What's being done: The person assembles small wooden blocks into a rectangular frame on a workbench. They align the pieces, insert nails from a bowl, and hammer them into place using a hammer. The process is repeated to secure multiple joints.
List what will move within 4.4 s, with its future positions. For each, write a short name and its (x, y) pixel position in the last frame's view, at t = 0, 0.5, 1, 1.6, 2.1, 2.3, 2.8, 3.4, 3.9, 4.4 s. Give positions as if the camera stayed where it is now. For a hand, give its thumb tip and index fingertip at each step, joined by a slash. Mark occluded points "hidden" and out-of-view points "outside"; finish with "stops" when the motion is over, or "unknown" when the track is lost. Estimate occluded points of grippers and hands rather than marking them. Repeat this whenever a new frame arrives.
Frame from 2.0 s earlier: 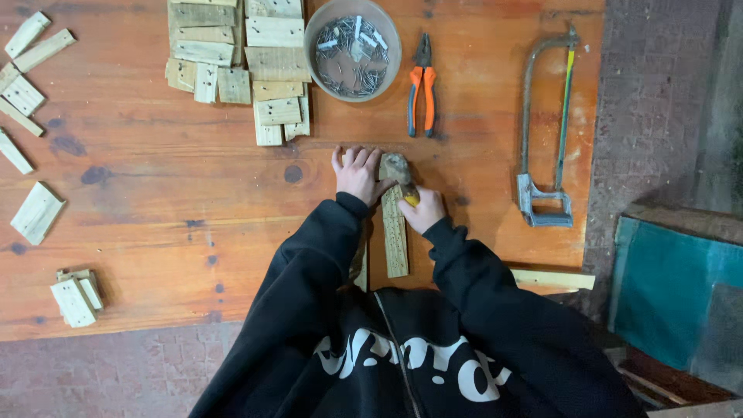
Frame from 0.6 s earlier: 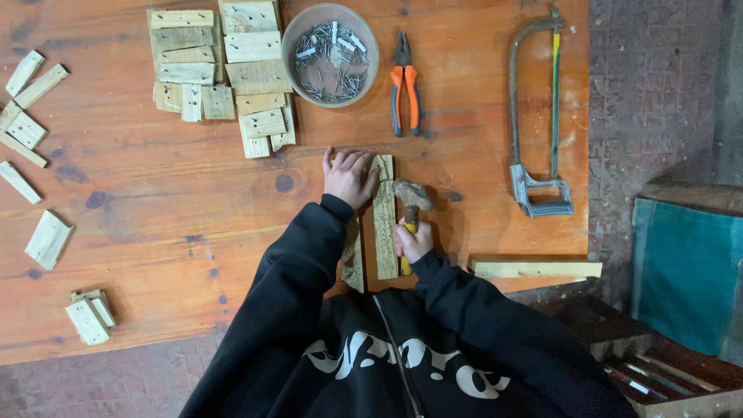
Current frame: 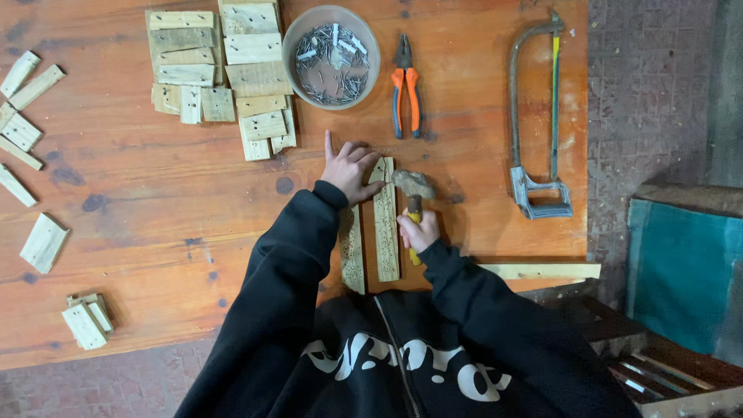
hammer with yellow handle: (414, 208) (401, 204) (398, 213) (402, 204) (406, 197) (409, 203) (413, 202) (405, 196) (417, 201) (425, 205)
right hand: (400, 219)/(402, 225) (401, 213)/(408, 214) (402, 219)/(406, 208) (408, 207)/(411, 202) (413, 199)/(416, 191) (414, 207)/(417, 196) (405, 215)/(417, 213) (401, 206)/(410, 209) (412, 214)/(420, 216) (415, 219)/(425, 219)

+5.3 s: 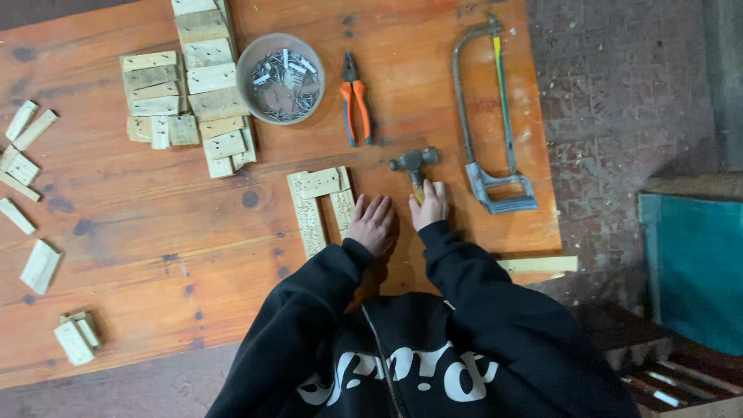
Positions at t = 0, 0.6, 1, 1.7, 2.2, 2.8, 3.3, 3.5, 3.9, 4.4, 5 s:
wooden frame of two slats and a crosspiece: (325, 211) (325, 211) (321, 218) (339, 232) stops
small metal nail: hidden hidden hidden hidden hidden hidden (274, 152) (288, 165) (351, 199) (347, 207) (332, 194)
left hand: (392, 238)/(394, 207) (399, 228)/(394, 211) (372, 211)/(362, 190) (271, 142)/(258, 110) (266, 144)/(263, 119) (267, 143)/(263, 120) (270, 156)/(277, 153) (282, 179)/(278, 172) (312, 196)/(283, 171) stops
right hand: (411, 195)/(425, 178) (409, 183)/(426, 169) (385, 180)/(390, 162) (279, 114)/(274, 110) (273, 105)/(271, 107) (269, 97)/(266, 94) (276, 154)/(274, 149) (292, 167)/(289, 165) (355, 197)/(355, 192) (348, 210)/(349, 203) (334, 196)/(333, 189)

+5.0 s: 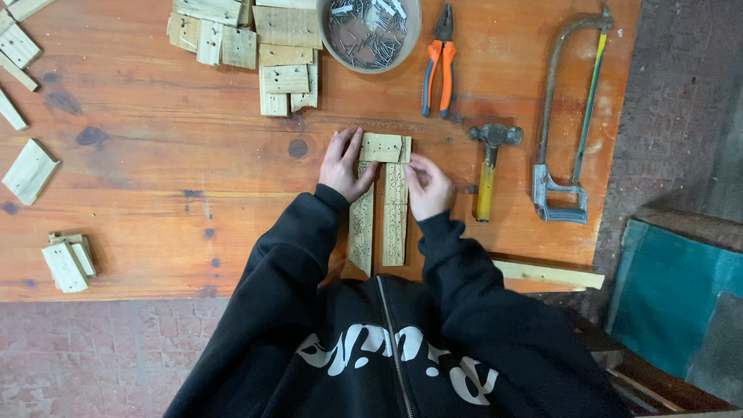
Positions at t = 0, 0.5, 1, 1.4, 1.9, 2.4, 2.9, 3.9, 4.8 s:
hammer with yellow handle: (488, 166) (488, 166) (488, 166) (488, 166) (488, 166) (488, 166) (488, 166) (483, 164) (418, 182)
small metal nail: (405, 165) (371, 144) (370, 143) hidden hidden hidden hidden hidden hidden
left hand: (376, 160)/(362, 128) (375, 161)/(360, 128) (375, 163)/(361, 133) (373, 163)/(360, 132) (375, 162)/(362, 133) (375, 162)/(363, 133) (378, 162)/(364, 133) (459, 232)/(469, 182) (370, 155)/(364, 142)
right hand: (407, 168)/(407, 160) (373, 141)/(371, 141) (373, 140)/(370, 140) (370, 143)/(366, 142) (369, 143)/(364, 143) (366, 143)/(362, 143) (369, 142)/(366, 136) (464, 191)/(489, 172) (405, 203)/(414, 210)

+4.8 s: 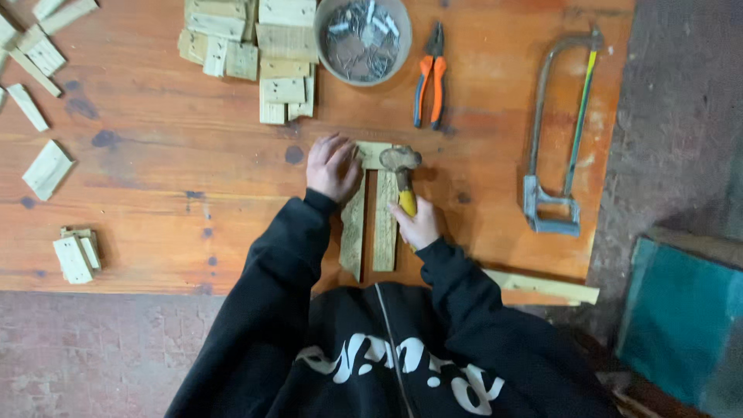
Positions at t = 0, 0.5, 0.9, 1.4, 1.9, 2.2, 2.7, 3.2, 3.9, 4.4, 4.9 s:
hammer with yellow handle: (404, 186) (389, 181) (380, 177) (384, 177) (383, 180) (383, 178) (387, 179) (380, 180) (383, 181) (396, 193) (436, 202)
wooden frame of two slats and a crosspiece: (370, 209) (366, 208) (367, 209) (365, 209) (366, 212) (365, 210) (366, 209) (366, 208) (365, 208) (365, 207) (375, 193)
right hand: (391, 206)/(400, 213) (376, 198)/(388, 203) (372, 190)/(385, 193) (372, 186)/(384, 188) (374, 192)/(386, 192) (375, 186)/(385, 187) (379, 191)/(388, 193) (374, 192)/(384, 193) (376, 190)/(386, 193) (388, 202)/(395, 204) (422, 212)/(432, 214)

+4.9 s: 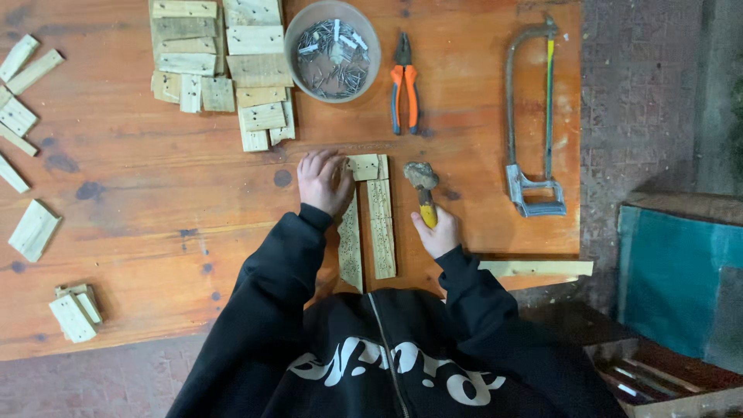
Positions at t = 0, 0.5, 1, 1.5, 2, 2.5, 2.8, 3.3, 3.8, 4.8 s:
hammer with yellow handle: (426, 203) (443, 187) (464, 158) stops
wooden frame of two slats and a crosspiece: (366, 218) (366, 218) (366, 218) (366, 218) (366, 218) (366, 217) (361, 221) (359, 220) (359, 223) (352, 210)
left hand: (349, 170)/(346, 162) (425, 233)/(432, 210) (430, 242)/(431, 200) (442, 220)/(444, 180) (442, 212)/(443, 198) (363, 236)/(352, 219) (355, 253)/(325, 222) (356, 256)/(328, 224) (354, 255)/(333, 229) (204, 312)/(185, 309)
right hand: (414, 216)/(424, 216) (433, 202)/(447, 190) (450, 171)/(475, 157) (451, 171)/(473, 154) (461, 176)/(470, 154) (396, 228)/(399, 214) (380, 240)/(393, 214) (368, 243)/(385, 214) (371, 241)/(382, 216) (200, 292)/(191, 284)

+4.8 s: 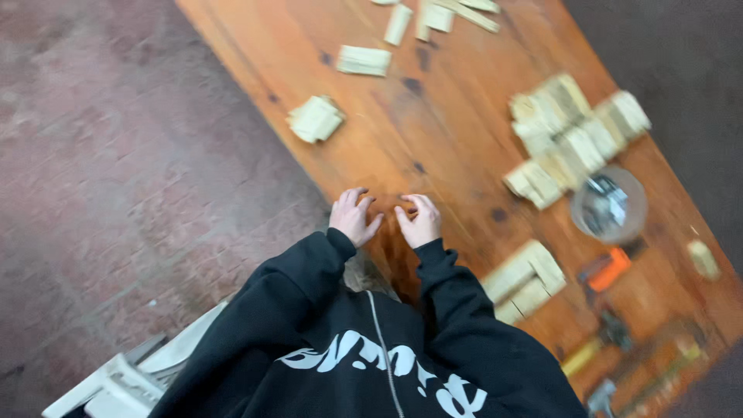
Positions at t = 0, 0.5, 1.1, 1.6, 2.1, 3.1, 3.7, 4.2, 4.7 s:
small wooden block with four holes: (313, 118) (313, 120) (320, 106) (427, 146) (515, 259) (527, 287) stops
left hand: (379, 219)/(372, 203) (301, 150)/(289, 131) (306, 128)/(292, 96) (401, 150)/(408, 118) (508, 272)/(513, 249) (519, 280)/(523, 265) stops
right hand: (397, 208)/(402, 199) (324, 126)/(326, 103) (334, 114)/(339, 88) (431, 161)/(457, 147) (514, 270)/(522, 270) (530, 307)/(552, 298) (526, 302)/(550, 296) stops

